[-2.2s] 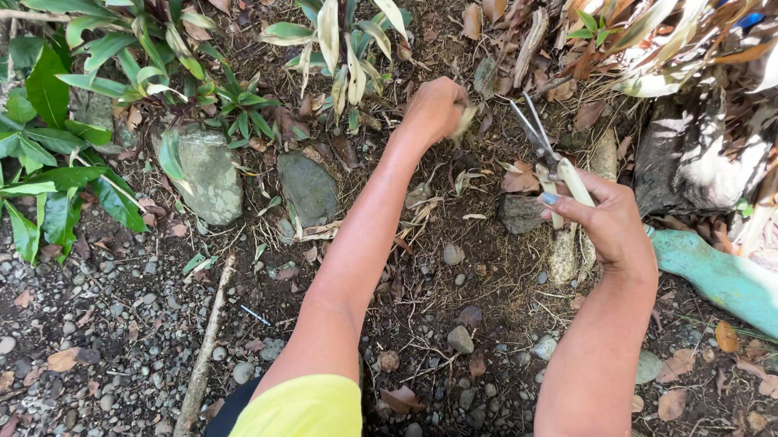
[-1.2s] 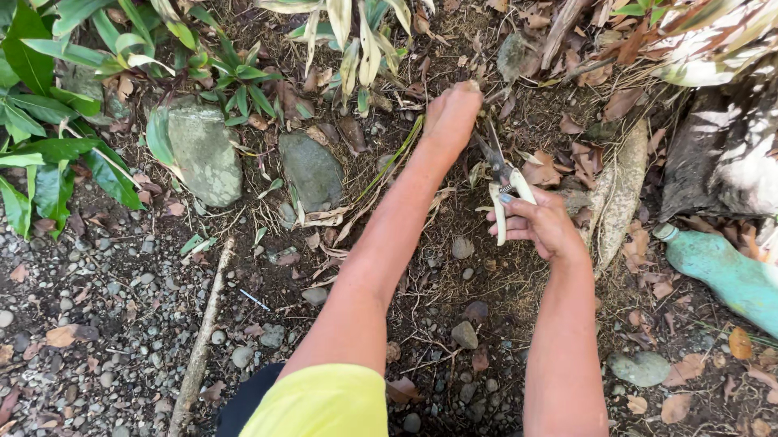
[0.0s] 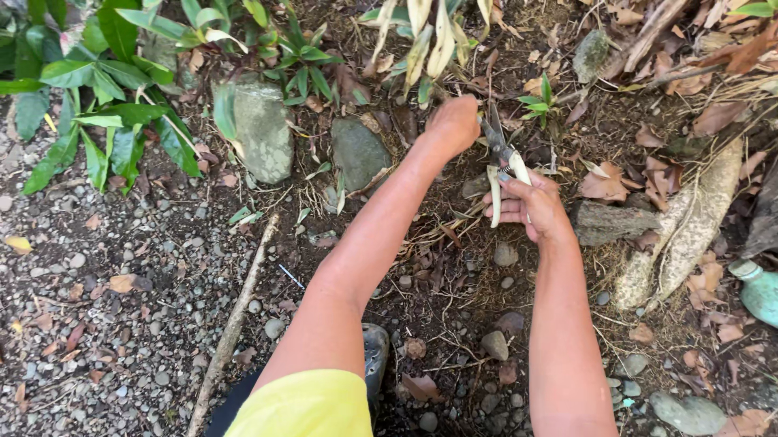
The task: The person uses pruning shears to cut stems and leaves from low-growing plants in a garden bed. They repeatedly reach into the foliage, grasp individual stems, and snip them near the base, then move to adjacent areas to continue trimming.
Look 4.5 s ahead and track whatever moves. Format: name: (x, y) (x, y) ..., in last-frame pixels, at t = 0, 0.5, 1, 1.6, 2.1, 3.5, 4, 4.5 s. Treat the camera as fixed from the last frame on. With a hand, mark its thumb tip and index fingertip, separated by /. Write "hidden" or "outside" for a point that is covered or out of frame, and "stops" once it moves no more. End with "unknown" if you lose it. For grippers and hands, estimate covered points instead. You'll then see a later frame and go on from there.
pruning shears with cream handles: (503, 159) (499, 157) (498, 149) (513, 119) (521, 77) (501, 70) (512, 123) (495, 89)
left hand: (467, 124)/(468, 119) (471, 128)/(471, 122) (472, 124)/(473, 121) (412, 14)/outside outside (435, 12)/(445, 7) (476, 27)/(474, 6) (457, 34)/(460, 18)
right hand: (504, 180)/(498, 171) (492, 174)/(490, 168) (491, 169)/(487, 158) (522, 164)/(507, 134) (524, 122)/(518, 96) (498, 102)/(496, 93) (509, 155)/(508, 139) (485, 118)/(487, 103)

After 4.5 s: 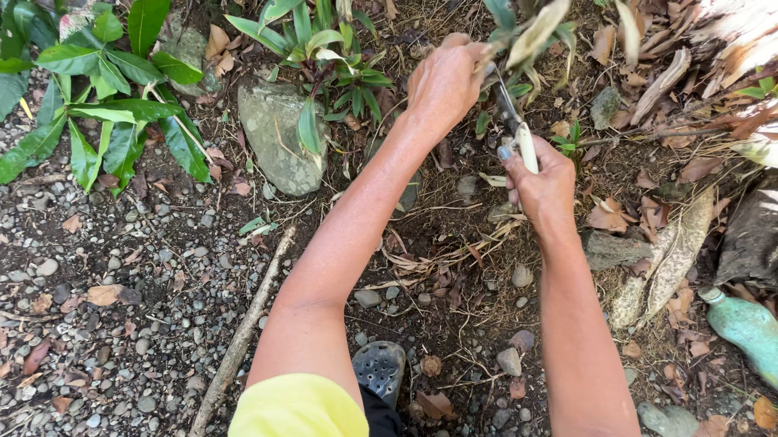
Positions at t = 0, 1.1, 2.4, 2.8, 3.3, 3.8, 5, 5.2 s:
pruning shears with cream handles: (515, 129) (499, 156) (542, 148) (534, 141) (526, 159) (508, 165) (529, 151) (526, 135)
left hand: (482, 72)/(485, 58) (441, 107)/(448, 106) (468, 117)/(470, 116) (458, 135)/(460, 134) (476, 115)/(476, 112) (457, 115)/(460, 113) (495, 74)/(492, 56) (496, 73)/(492, 63)
right hand: (504, 155)/(506, 140) (497, 186)/(496, 172) (551, 184)/(547, 166) (538, 170)/(538, 146) (540, 188)/(533, 174) (520, 191)/(514, 181) (519, 192)/(534, 154) (516, 172)/(535, 133)

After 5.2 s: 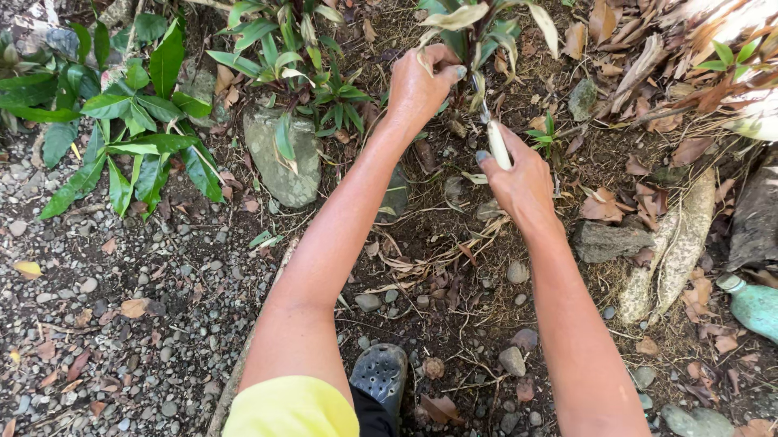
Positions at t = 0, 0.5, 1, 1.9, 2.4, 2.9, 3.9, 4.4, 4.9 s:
pruning shears with cream handles: (490, 124) (494, 137) (478, 127) (478, 134) (498, 132) (496, 92) (508, 117) (511, 112) (509, 102)
left hand: (457, 70)/(453, 62) (454, 56)/(453, 52) (455, 57)/(456, 53) (462, 57)/(463, 44) (467, 50)/(467, 27) (462, 47)/(462, 30) (462, 43)/(456, 32) (461, 16)/(464, 3) (470, 16)/(467, 6)
right hand: (483, 159)/(500, 122) (486, 173)/(495, 143) (465, 161)/(485, 129) (463, 170)/(484, 138) (480, 160)/(485, 144) (484, 123)/(490, 103) (504, 149)/(502, 142) (506, 147)/(502, 133) (497, 134)/(495, 133)

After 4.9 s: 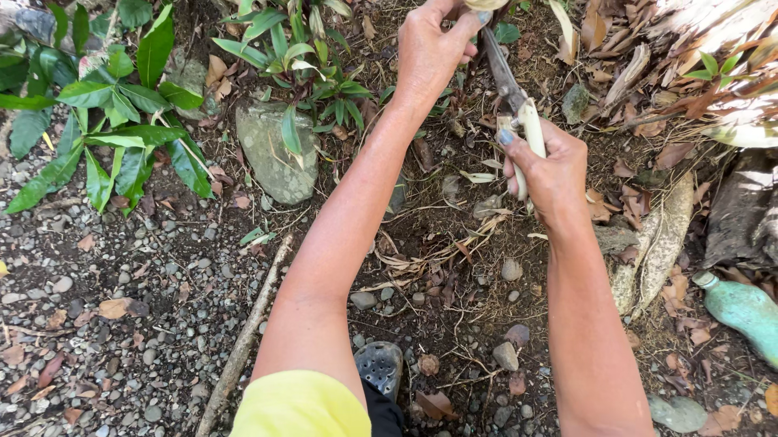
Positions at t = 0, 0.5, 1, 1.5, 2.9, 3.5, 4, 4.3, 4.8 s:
pruning shears with cream handles: (518, 104) (503, 97) (526, 112) (518, 89) (530, 83) (537, 101) (535, 78) (558, 88) (538, 85)
left hand: (480, 15)/(476, 5) (469, 15)/outside (466, 28)/(467, 0) (477, 13)/(469, 15) (493, 53)/(492, 39) (488, 47)/(486, 30) (489, 67)/(488, 55) (476, 61)/(475, 49) (481, 58)/(476, 43)
right hand: (505, 137)/(502, 136) (493, 129)/(490, 130) (516, 145)/(512, 135) (512, 125)/(507, 116) (512, 123)/(535, 89) (520, 147)/(548, 98) (519, 122)/(546, 76) (537, 132)/(559, 95) (521, 126)/(537, 93)

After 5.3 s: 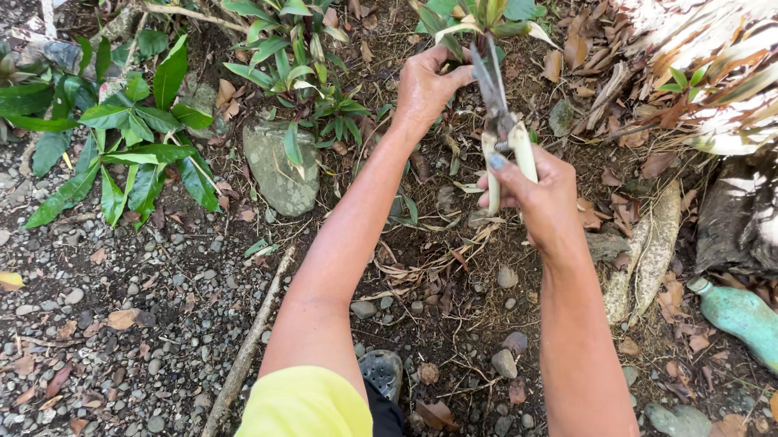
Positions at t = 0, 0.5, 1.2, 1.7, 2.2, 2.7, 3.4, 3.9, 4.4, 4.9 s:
pruning shears with cream handles: (502, 126) (517, 116) (525, 83) (530, 118) (534, 99) (469, 152) (369, 139) (377, 122) (366, 114) (370, 116)
dry pale leaf: (541, 34) (541, 34) (541, 34) (473, 43) (485, 51) (423, 78) hidden hidden hidden hidden
left hand: (477, 70)/(471, 57) (486, 70)/(475, 54) (496, 68)/(481, 57) (483, 59)/(473, 41) (498, 64)/(485, 49) (426, 99)/(429, 93) (300, 114)/(302, 94) (343, 91)/(337, 87) (332, 82)/(330, 69) (330, 79)/(328, 71)
right hand: (497, 162)/(491, 153) (504, 148)/(499, 143) (517, 106)/(506, 105) (526, 151)/(517, 126) (546, 125)/(511, 110) (489, 186)/(458, 162) (369, 176)/(379, 137) (375, 155)/(384, 120) (369, 150)/(377, 107) (376, 152)/(381, 109)

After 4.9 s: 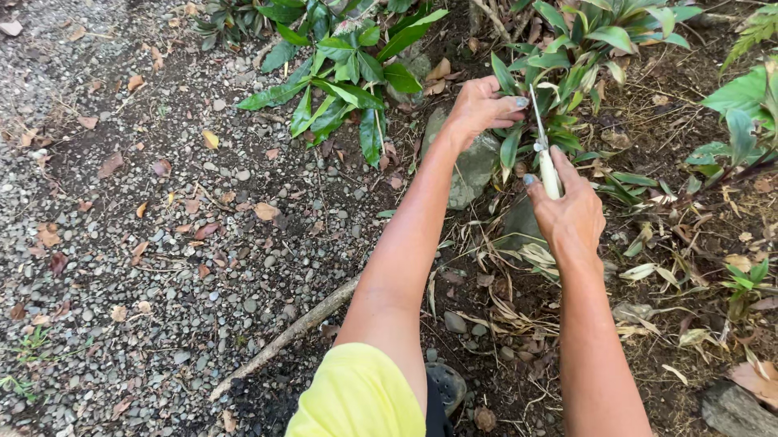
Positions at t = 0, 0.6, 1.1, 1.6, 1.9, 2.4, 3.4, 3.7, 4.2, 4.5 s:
pruning shears with cream handles: (543, 149) (533, 143) (545, 155) (550, 160) (548, 156) (584, 141) (581, 120) (604, 134) (558, 146) (564, 155)
left hand: (521, 101)/(521, 93) (515, 95)/(517, 87) (528, 74)/(529, 72) (522, 74)/(523, 73) (520, 78)/(521, 76) (499, 67)/(501, 67) (525, 68)/(529, 52) (496, 80)/(500, 77) (539, 94)/(534, 71) (507, 86)/(511, 91)
right hand: (530, 184)/(558, 147) (524, 176)/(548, 140) (527, 188)/(558, 154) (529, 187)/(550, 164) (527, 182)/(532, 167) (570, 166)/(566, 161) (560, 143)/(562, 140) (584, 158)/(580, 153) (544, 182)/(550, 166) (551, 189)/(557, 170)

